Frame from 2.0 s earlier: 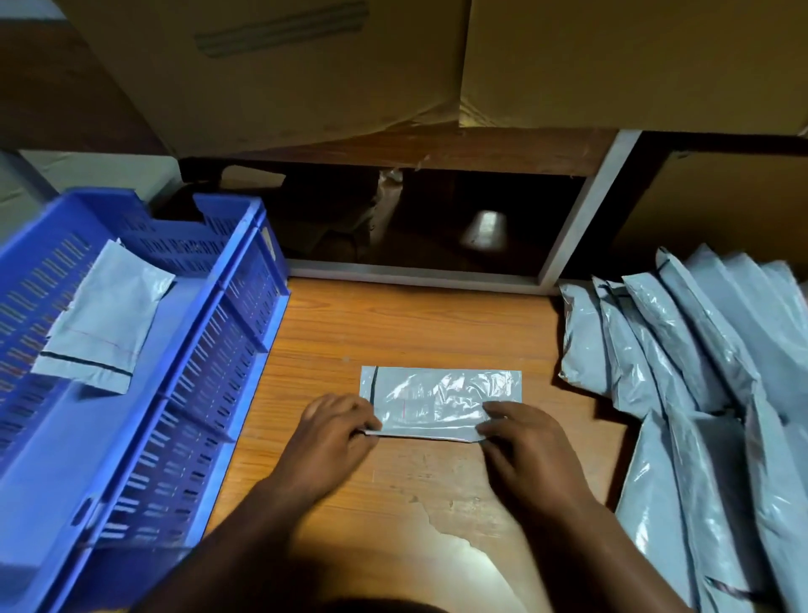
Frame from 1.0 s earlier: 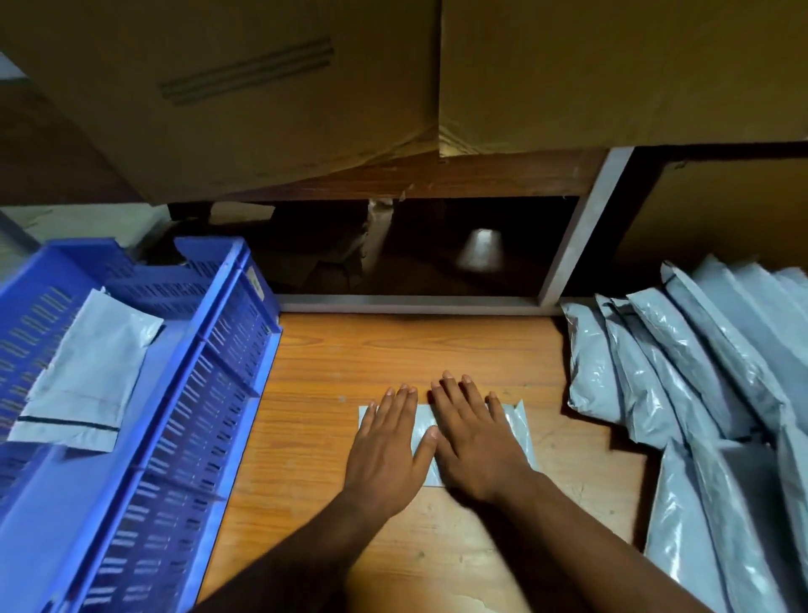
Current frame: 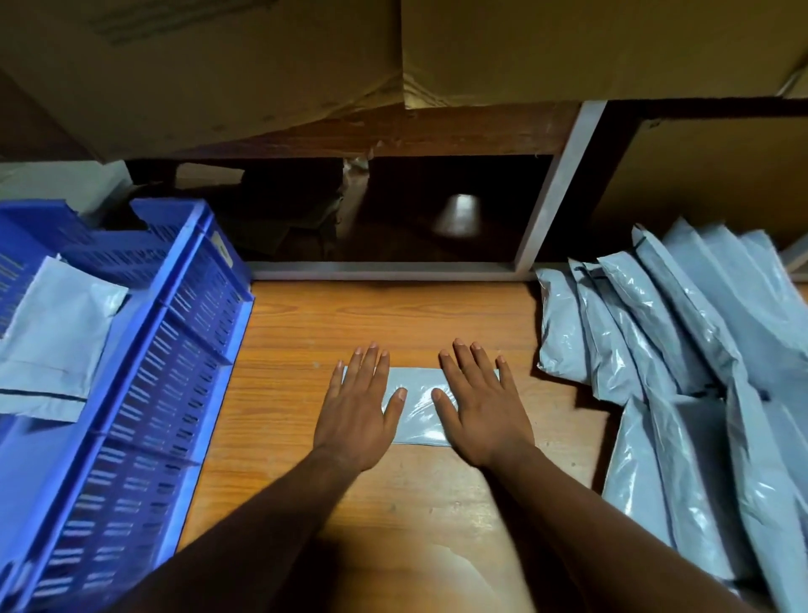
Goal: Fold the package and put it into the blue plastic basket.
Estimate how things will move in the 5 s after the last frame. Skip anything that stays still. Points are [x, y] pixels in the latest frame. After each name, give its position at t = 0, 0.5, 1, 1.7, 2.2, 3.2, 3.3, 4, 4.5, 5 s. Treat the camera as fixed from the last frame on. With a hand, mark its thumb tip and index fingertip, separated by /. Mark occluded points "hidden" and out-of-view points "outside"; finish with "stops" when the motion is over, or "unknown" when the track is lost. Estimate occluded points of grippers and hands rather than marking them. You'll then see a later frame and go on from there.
grey plastic mailer package: [420, 406] [418, 394] [418, 393] [381, 382] [95, 244] [69, 351] [66, 353] [57, 337] [49, 341] [61, 335]
left hand: [400, 389]/[382, 350] [411, 391]/[401, 351] [392, 395]/[373, 355] [323, 374]/[315, 361] [2, 297]/outside [13, 360]/[12, 344] [1, 359]/[9, 347] outside [2, 342]/outside [254, 361]/[284, 327]
right hand: [441, 389]/[449, 350] [413, 396]/[414, 360] [454, 390]/[461, 350] [429, 369]/[428, 356] [151, 190]/[131, 160] [31, 345]/[64, 339] [29, 339]/[55, 336] [34, 340]/[46, 337] [26, 315]/[41, 302] [147, 328]/[132, 295]

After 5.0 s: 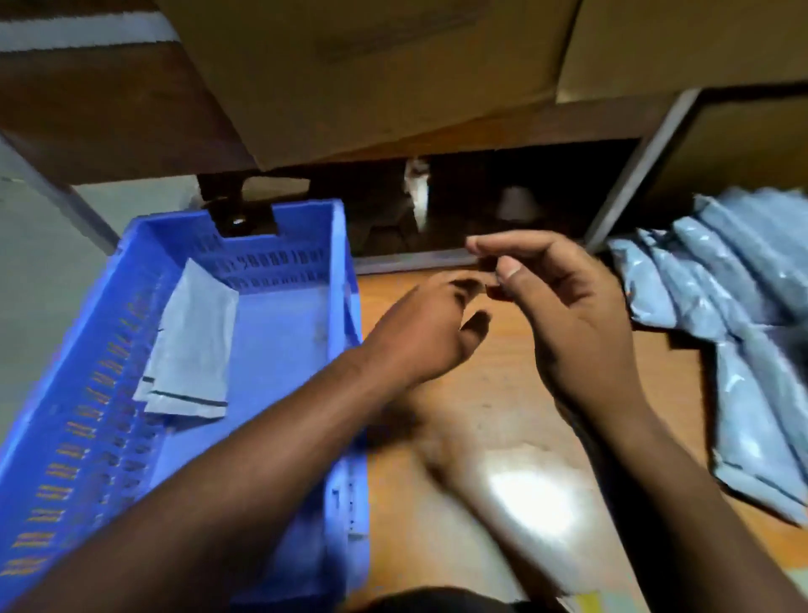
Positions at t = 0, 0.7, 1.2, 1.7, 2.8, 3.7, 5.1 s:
grey plastic mailer package: [754, 430] [771, 403] [579, 383] [573, 386] [561, 389] [558, 388] [569, 386]
left hand: [486, 313]/[491, 287] [748, 436]/[715, 418] [541, 362]/[514, 329] [551, 366]/[522, 338] [539, 369]/[515, 346] [542, 377]/[526, 355] [535, 372]/[514, 353]
right hand: [508, 264]/[486, 243] [770, 458]/[759, 429] [615, 389]/[604, 347] [552, 373]/[539, 351] [541, 374]/[527, 351] [568, 373]/[557, 350] [591, 368]/[577, 343]

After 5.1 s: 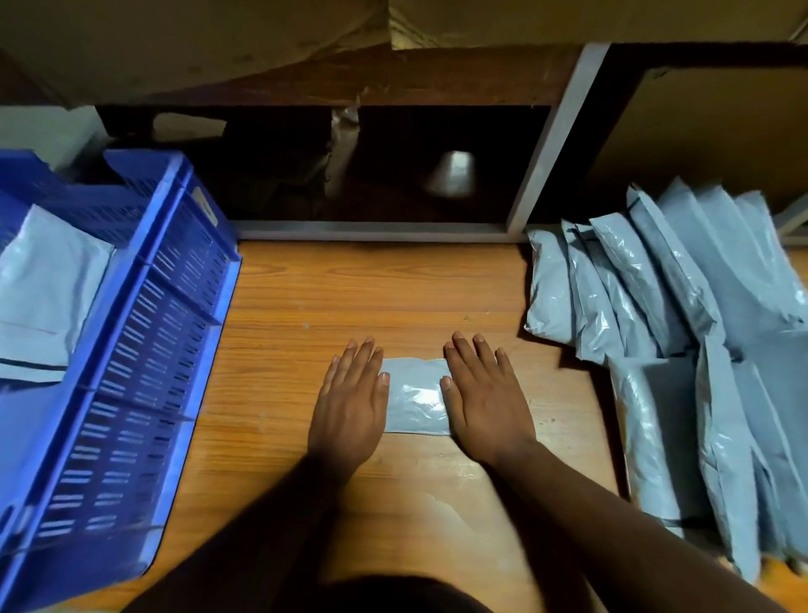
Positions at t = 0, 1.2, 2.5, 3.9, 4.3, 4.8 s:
grey plastic mailer package: [417, 396] [416, 400] [420, 386] [427, 391] [422, 393] [434, 423]
left hand: [383, 376]/[377, 349] [387, 377]/[381, 362] [403, 362]/[399, 333] [410, 358]/[402, 340] [396, 368]/[386, 333] [402, 418]/[385, 389]
right hand: [449, 378]/[451, 346] [461, 385]/[457, 350] [421, 361]/[422, 332] [419, 360]/[420, 333] [453, 371]/[454, 340] [481, 402]/[471, 361]

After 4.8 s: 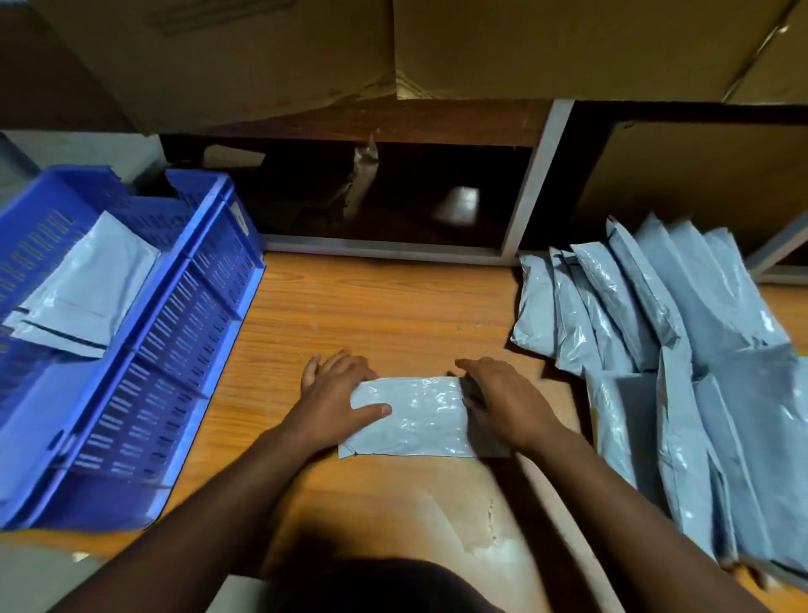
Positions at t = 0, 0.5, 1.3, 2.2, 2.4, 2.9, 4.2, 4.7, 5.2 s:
grey plastic mailer package: [419, 416] [353, 345] [89, 286] [114, 289] [118, 287] [67, 269] hidden hidden [104, 281]
grey plastic mailer package: [684, 449] [684, 449] hidden hidden hidden hidden [703, 446] [548, 396] [394, 389]
left hand: [389, 406]/[378, 383] [303, 369]/[302, 357] [43, 314]/[39, 303] [87, 342]/[47, 268] [93, 333]/[52, 265] [37, 267]/[26, 226] [653, 427]/[691, 420] [521, 402]/[533, 387] [363, 423]/[368, 408]
right hand: [464, 400]/[457, 364] [419, 334]/[406, 323] [80, 242]/[78, 211] [71, 268]/[120, 265] [78, 261]/[129, 254] [27, 206]/[46, 202] [697, 506]/[722, 482] [603, 486]/[601, 420] [430, 426]/[412, 394]

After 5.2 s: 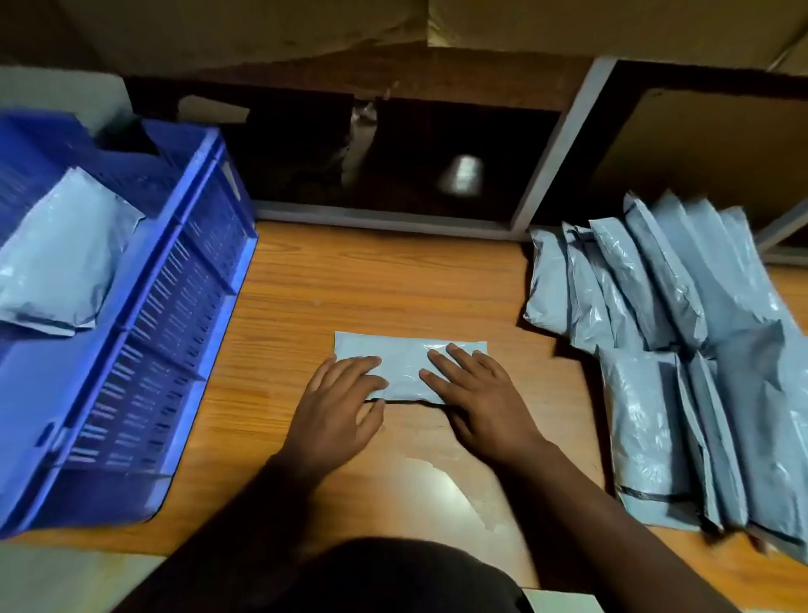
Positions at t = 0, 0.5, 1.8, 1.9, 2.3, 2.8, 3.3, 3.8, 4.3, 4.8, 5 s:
grey plastic mailer package: [409, 368] [413, 372] [415, 369] [417, 370] [416, 370] [412, 369] [412, 372] [416, 316] [420, 357] stops
left hand: [377, 403]/[382, 388] [392, 341]/[385, 322] [417, 348]/[408, 317] [419, 350]/[410, 321] [415, 356]/[406, 322] [398, 345]/[388, 311] [389, 351]/[389, 325] [357, 321]/[361, 312] [396, 352]/[399, 333] [409, 341]/[405, 318] [407, 341]/[405, 314]
right hand: [445, 405]/[426, 373] [403, 354]/[405, 332] [430, 349]/[432, 322] [430, 352]/[432, 325] [432, 350]/[433, 322] [438, 351]/[443, 324] [442, 362]/[444, 337] [482, 335]/[476, 319] [443, 358]/[442, 327] [421, 346]/[424, 318] [421, 346]/[423, 317]

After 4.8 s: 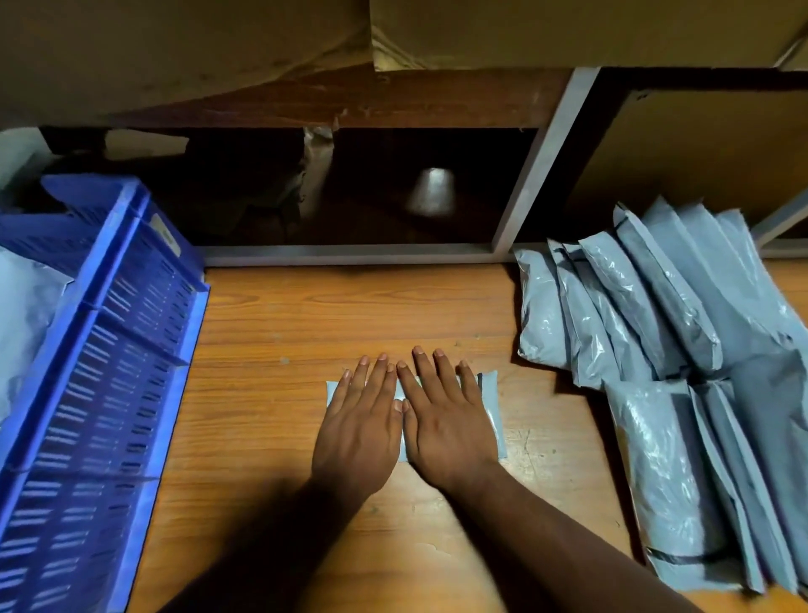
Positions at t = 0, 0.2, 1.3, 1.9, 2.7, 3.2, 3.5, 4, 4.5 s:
grey plastic mailer package: [414, 417] [414, 417] [402, 418] [401, 426] [417, 442] [379, 426] [122, 321] outside outside
left hand: [394, 400]/[387, 369] [393, 400]/[387, 365] [390, 402]/[379, 369] [366, 417]/[349, 375] [389, 438]/[365, 390] [329, 441]/[314, 428] [22, 379]/[19, 360] outside outside
right hand: [409, 402]/[409, 366] [408, 402]/[407, 365] [411, 398]/[414, 362] [443, 407]/[448, 368] [456, 439]/[463, 388] [436, 418]/[442, 407] [233, 288]/[225, 261] outside outside

